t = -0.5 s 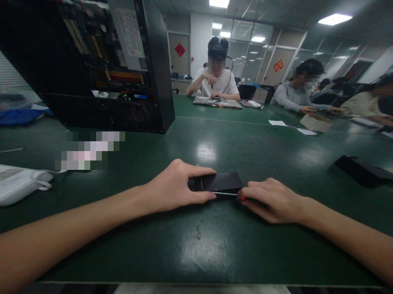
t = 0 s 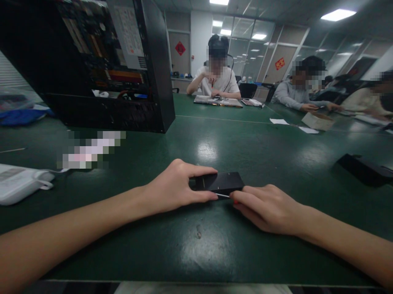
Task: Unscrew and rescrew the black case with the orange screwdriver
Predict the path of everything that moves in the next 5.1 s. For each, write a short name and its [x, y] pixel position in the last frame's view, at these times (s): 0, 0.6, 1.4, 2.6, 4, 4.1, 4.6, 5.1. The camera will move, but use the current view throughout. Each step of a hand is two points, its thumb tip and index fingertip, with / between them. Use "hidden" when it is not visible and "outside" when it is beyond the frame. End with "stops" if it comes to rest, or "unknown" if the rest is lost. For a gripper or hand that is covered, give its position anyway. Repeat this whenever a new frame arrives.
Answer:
orange and black screwdriver: [235, 198] [234, 195] [230, 196] [242, 181] [235, 184] stops
black case with green circuit board: [218, 185] [219, 185] [218, 185] [214, 184] [240, 162] [281, 144] [359, 183] outside
flat black case lid: [218, 180] [219, 180] [218, 180] [205, 161] [198, 170] [203, 171] stops
left hand: [216, 198]/[219, 174] [213, 193]/[222, 176] [212, 193]/[220, 188] [202, 155]/[202, 166] [198, 169]/[203, 161] [200, 171]/[205, 162] [205, 177]/[208, 164] [202, 176]/[202, 169]
right hand: [239, 207]/[232, 202] [241, 208]/[222, 196] [238, 208]/[219, 196] [248, 189]/[233, 176] [240, 177]/[231, 151] [277, 159]/[273, 129] unknown

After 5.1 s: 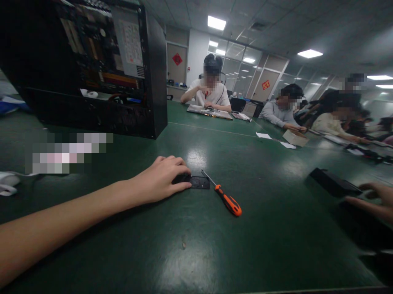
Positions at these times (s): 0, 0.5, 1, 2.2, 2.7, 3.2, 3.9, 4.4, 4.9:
black case with green circuit board: [364, 216] [374, 221] stops
flat black case lid: [192, 182] [193, 191] [192, 189] hidden hidden hidden [382, 215] stops
black rectangular plastic case: [333, 183] [333, 183] [333, 183] [333, 183] [333, 183] [333, 183] [333, 183] [330, 180] [259, 171]
left hand: [191, 184]/[192, 177] [187, 196]/[189, 187] [189, 181]/[192, 184] [198, 192]/[208, 190] [196, 190]/[204, 191] [196, 193]/[204, 194] [200, 203]/[216, 200] unknown
right hand: [336, 193]/[348, 190] [220, 186]/[219, 181] [211, 193]/[211, 191] unknown

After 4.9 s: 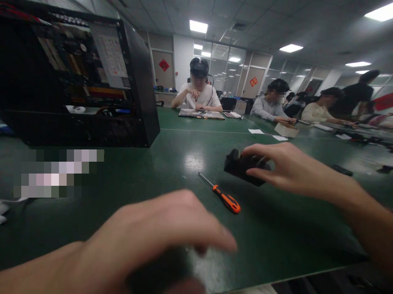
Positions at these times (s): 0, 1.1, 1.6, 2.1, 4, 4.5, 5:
black rectangular plastic case: [247, 167] [196, 199] [195, 200] [197, 200] stops
left hand: [202, 237]/[222, 212] [195, 202]/[202, 189] [195, 203]/[201, 189] [185, 204]/[189, 189] unknown

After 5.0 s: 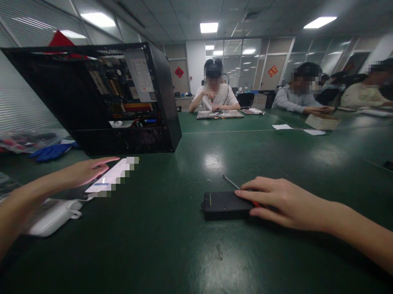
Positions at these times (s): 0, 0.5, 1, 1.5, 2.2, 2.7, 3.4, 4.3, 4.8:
orange and black screwdriver: [251, 200] [251, 200] [251, 200] [251, 200] [251, 200] [251, 200] [251, 200] [254, 192] [261, 173]
left hand: [110, 165]/[114, 159] [108, 170]/[112, 161] [108, 170]/[108, 164] unknown
right hand: [254, 211]/[234, 195] [254, 210]/[235, 194] [255, 210]/[235, 194] [255, 211]/[235, 194] [255, 211]/[235, 194] [255, 206]/[237, 192] [251, 199]/[244, 188] [267, 197]/[257, 192] [272, 175]/[265, 170]

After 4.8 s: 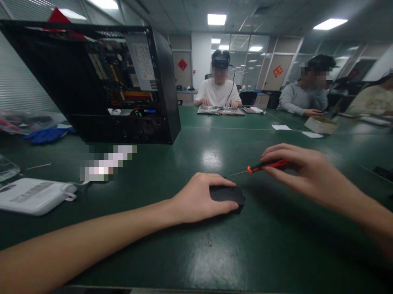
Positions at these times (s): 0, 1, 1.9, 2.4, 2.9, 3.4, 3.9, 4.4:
orange and black screwdriver: [255, 168] [244, 158] [244, 161] [232, 168] [230, 177] [229, 181] [231, 175] [244, 166]
left hand: [240, 208]/[239, 189] [240, 207]/[239, 189] [218, 207]/[224, 187] [217, 207]/[226, 189] [217, 208]/[227, 189] [218, 207]/[225, 191] [231, 208]/[231, 193] [226, 211]/[231, 192]
right hand: [266, 171]/[260, 166] [239, 147]/[237, 147] [244, 155]/[238, 160] [225, 172]/[229, 178] [228, 176]/[231, 184] [234, 177]/[220, 190] [236, 171]/[234, 181] [249, 156]/[245, 165]

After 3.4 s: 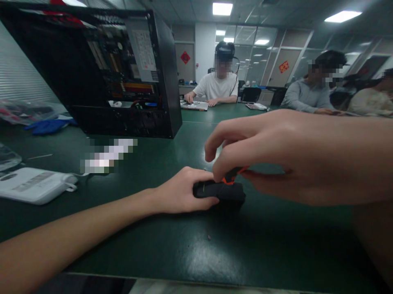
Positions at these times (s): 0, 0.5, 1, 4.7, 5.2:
orange and black screwdriver: [231, 176] [233, 170] [247, 161] hidden [289, 195]
black rectangular plastic case: [219, 194] [222, 193] [217, 197] [217, 201] [219, 201]
left hand: [218, 202]/[225, 186] [231, 203]/[231, 189] [226, 206]/[231, 188] [220, 215]/[232, 191] [230, 216]/[235, 194]
right hand: [236, 172]/[221, 185] [238, 165]/[235, 176] [252, 151]/[247, 160] unknown

